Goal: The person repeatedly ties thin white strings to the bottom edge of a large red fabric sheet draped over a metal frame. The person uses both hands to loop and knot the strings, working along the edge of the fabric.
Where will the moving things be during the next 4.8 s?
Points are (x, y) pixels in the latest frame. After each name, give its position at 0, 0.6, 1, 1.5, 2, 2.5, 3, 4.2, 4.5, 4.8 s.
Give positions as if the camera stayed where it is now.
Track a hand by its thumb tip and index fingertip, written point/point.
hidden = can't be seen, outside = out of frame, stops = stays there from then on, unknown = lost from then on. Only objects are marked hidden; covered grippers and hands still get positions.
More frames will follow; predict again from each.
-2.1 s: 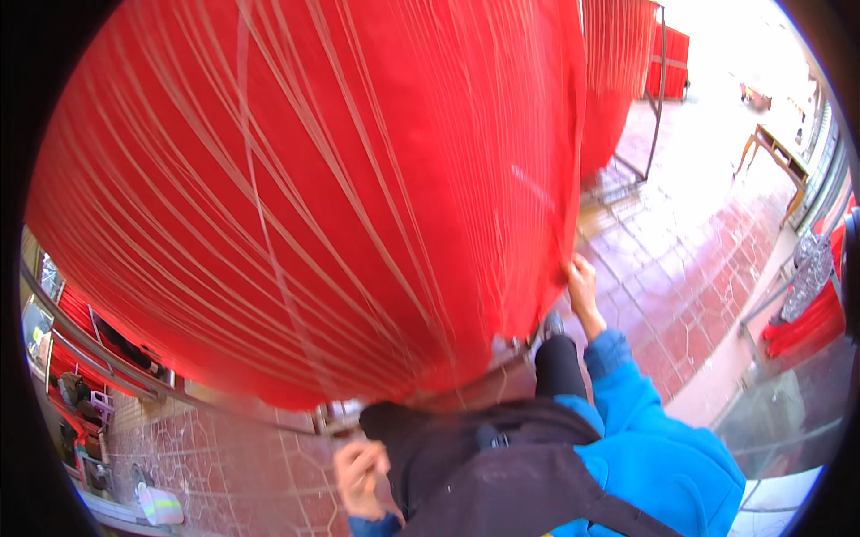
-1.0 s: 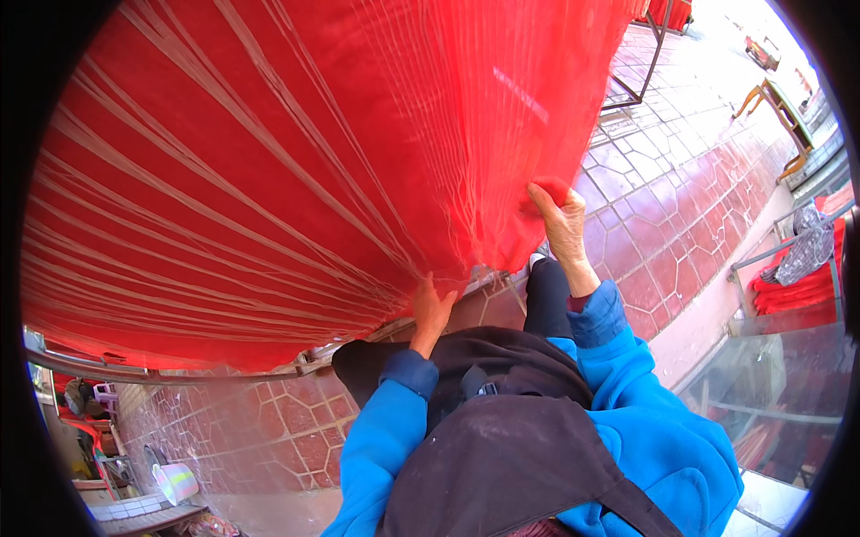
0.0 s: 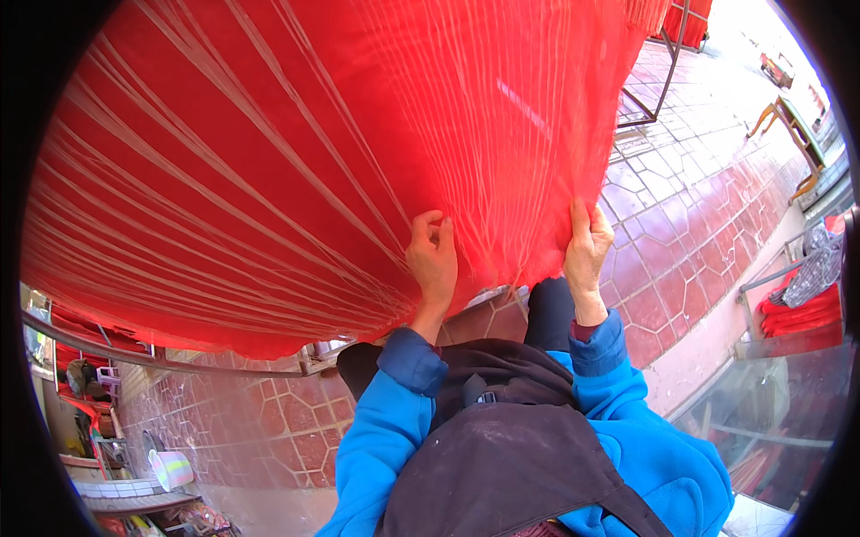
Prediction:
large red fabric sheet: (356, 161) (356, 159) (344, 157) (315, 130) (283, 122) (279, 119) (280, 106) (332, 134) (348, 141) (371, 149)
thin white string: (441, 181) (445, 177) (441, 228) (343, 214) (70, 193) hidden (318, 187) (391, 160) (399, 173) (412, 164)
left hand: (447, 221)/(439, 216) (452, 213)/(448, 214) (436, 266)/(434, 266) (354, 499)/(355, 486) outside outside (454, 429)/(448, 430) (464, 284)/(455, 289) (464, 284)/(456, 287) (461, 292)/(456, 292)
right hand: (577, 201)/(567, 201) (582, 203)/(575, 204) (583, 183)/(574, 187) (576, 171)/(566, 178) (568, 166)/(558, 171) (561, 167)/(551, 171) (559, 170)/(551, 176) (560, 185)/(553, 183) stops

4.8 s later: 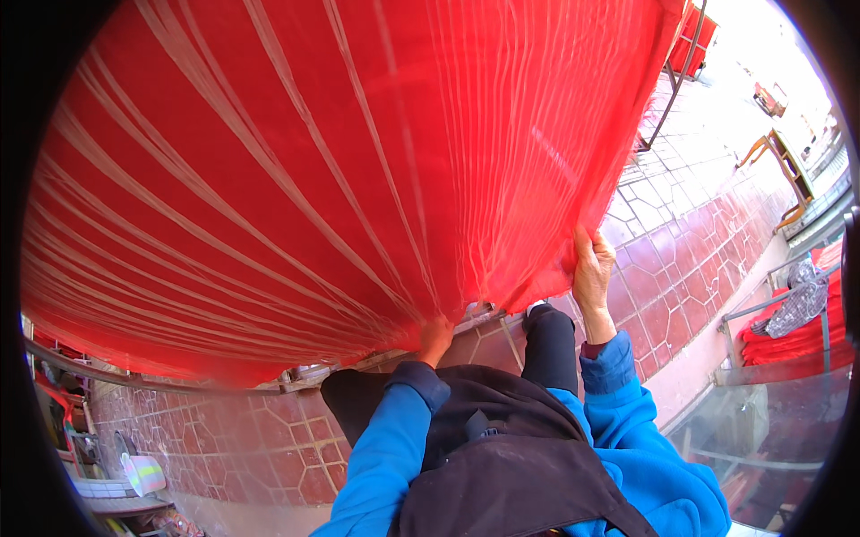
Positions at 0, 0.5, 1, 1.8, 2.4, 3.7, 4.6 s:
large red fabric sheet: (370, 168) (379, 183) (367, 175) (347, 171) (308, 145) (253, 107) (313, 162)
thin white string: hidden hidden hidden (453, 273) (386, 302) hidden hidden
left hand: (450, 323)/(444, 322) (420, 354)/(419, 346) (448, 269)/(448, 257) (445, 299)/(443, 298) (334, 456)/(324, 459) outside (460, 374)/(453, 358)
right hand: (579, 230)/(570, 226) (576, 230)/(569, 225) (586, 236)/(578, 232) (587, 236)/(578, 230) (578, 226)/(569, 218) (557, 217)/(549, 219) (562, 223)/(555, 224)

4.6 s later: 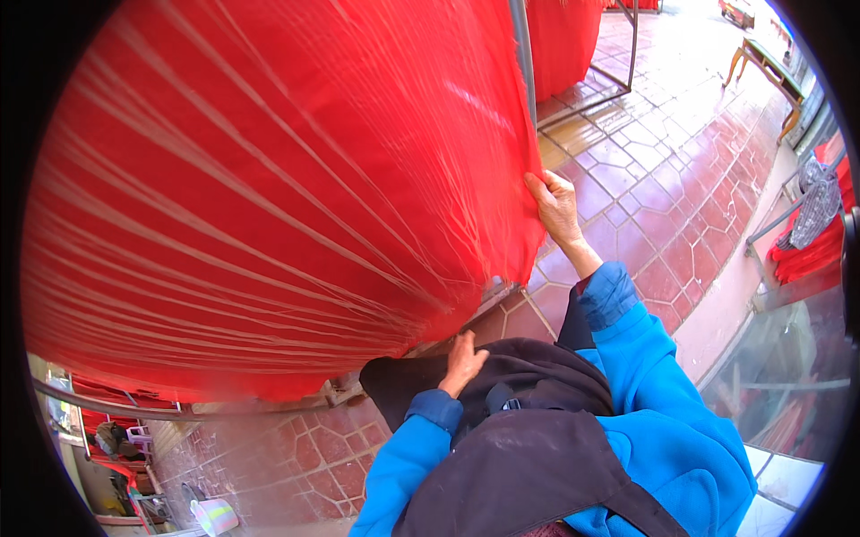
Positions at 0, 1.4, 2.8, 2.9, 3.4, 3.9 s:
large red fabric sheet: (302, 188) (344, 166) (363, 173) (362, 166) (365, 177) (372, 179)
left hand: (483, 348)/(474, 334) (567, 375)/(572, 373) (490, 452)/(492, 456) (485, 445)/(487, 448) (499, 441)/(504, 445) (441, 404)/(439, 402)
right hand: (527, 176)/(521, 179) (532, 187)/(527, 191) (644, 314)/(642, 323) (630, 307)/(629, 316) (672, 275)/(673, 286) (603, 190)/(602, 201)

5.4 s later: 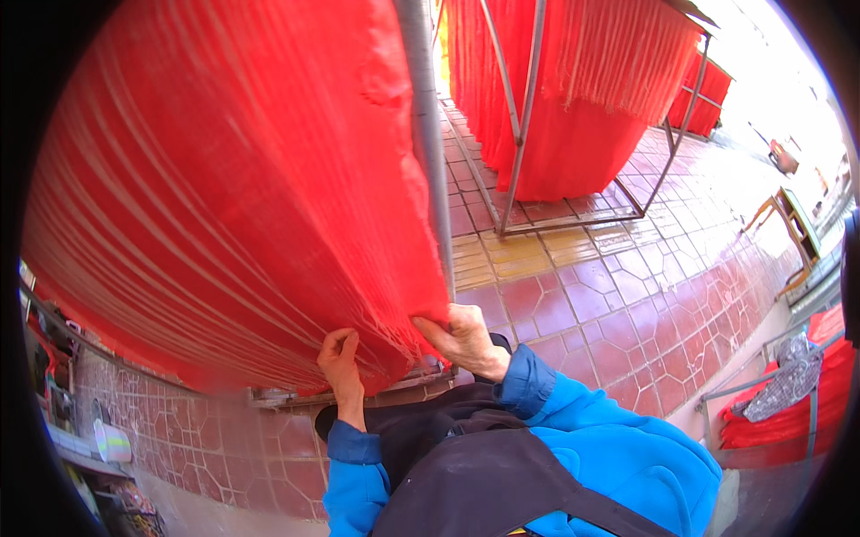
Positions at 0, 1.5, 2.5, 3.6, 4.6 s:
large red fabric sheet: (262, 201) (258, 223) (247, 215) (290, 238) (253, 224)
thin white string: (352, 306) (243, 351) (128, 290) (194, 284) hidden
thin white string: hidden hidden hidden (360, 315) (273, 377)
left hand: (352, 334)/(350, 331) (217, 501)/(222, 499) (287, 491)/(289, 492) (370, 339)/(367, 325) (270, 472)/(273, 471)
right hand: (417, 325)/(419, 311) (461, 301)/(457, 295) (459, 300)/(461, 308) (436, 330)/(438, 321) (443, 323)/(443, 322)

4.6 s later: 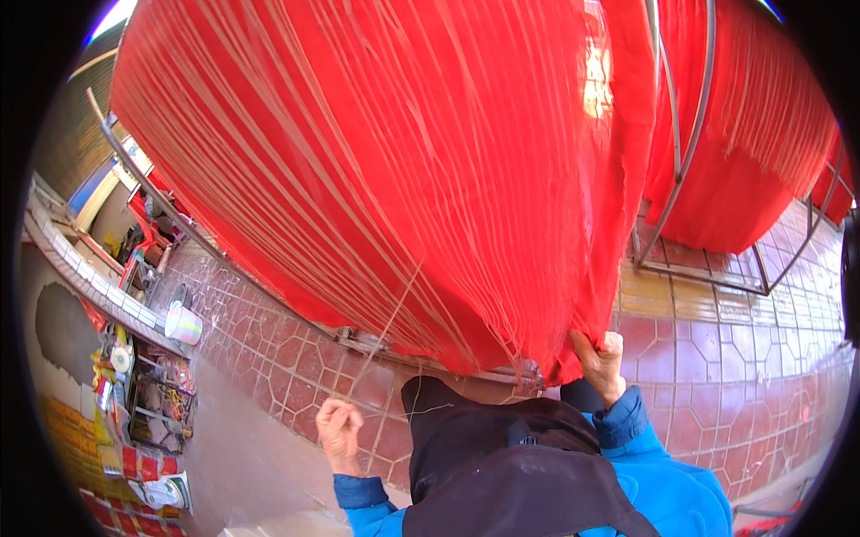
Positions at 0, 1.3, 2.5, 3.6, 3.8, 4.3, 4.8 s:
large red fabric sheet: (410, 181) (410, 182) (467, 234) (451, 221) (452, 217) (448, 217) (443, 218)
thin white string: (387, 326) (267, 214) (415, 253) hidden hidden hidden hidden
thin white string: hidden hidden hidden hidden (499, 289) (497, 295) (476, 315)
left hand: (343, 409)/(346, 409) (362, 425)/(365, 429) (499, 331)/(501, 319) (482, 321)/(488, 313) (492, 313)/(500, 310) (494, 318)/(497, 313) (451, 336)/(456, 332)

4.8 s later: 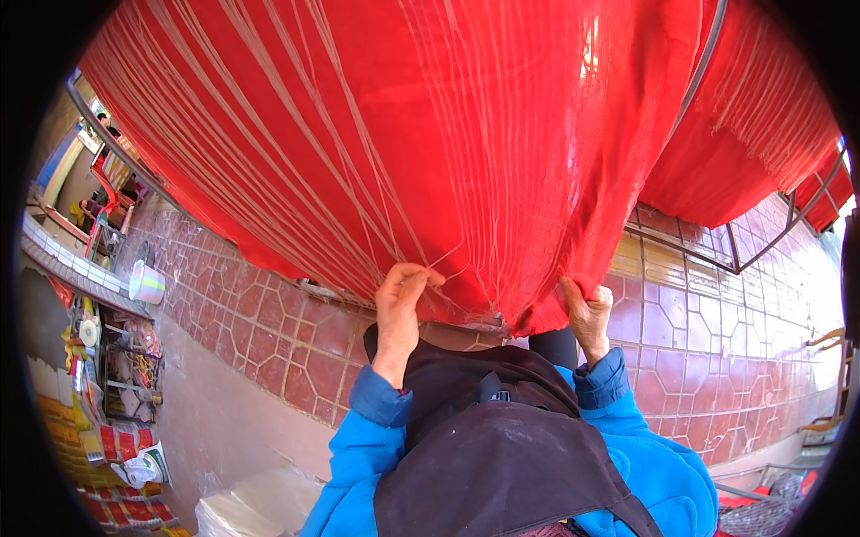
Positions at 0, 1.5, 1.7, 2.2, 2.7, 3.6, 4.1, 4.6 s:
large red fabric sheet: (417, 148) (369, 114) (385, 126) (424, 162) (435, 156) (414, 136) (399, 126) (387, 121)
thin white string: (449, 252) (90, 81) (254, 157) (328, 215) (369, 197) hidden hidden hidden
thin white string: hidden hidden hidden hidden hidden (489, 252) (459, 275) (164, 192)
left hand: (421, 275)/(426, 272) (218, 414)/(225, 416) (337, 379)/(337, 379) (420, 360)/(411, 336) (457, 318)/(446, 290) (492, 280)/(493, 275) (433, 334)/(439, 336) (221, 531)/(239, 536)

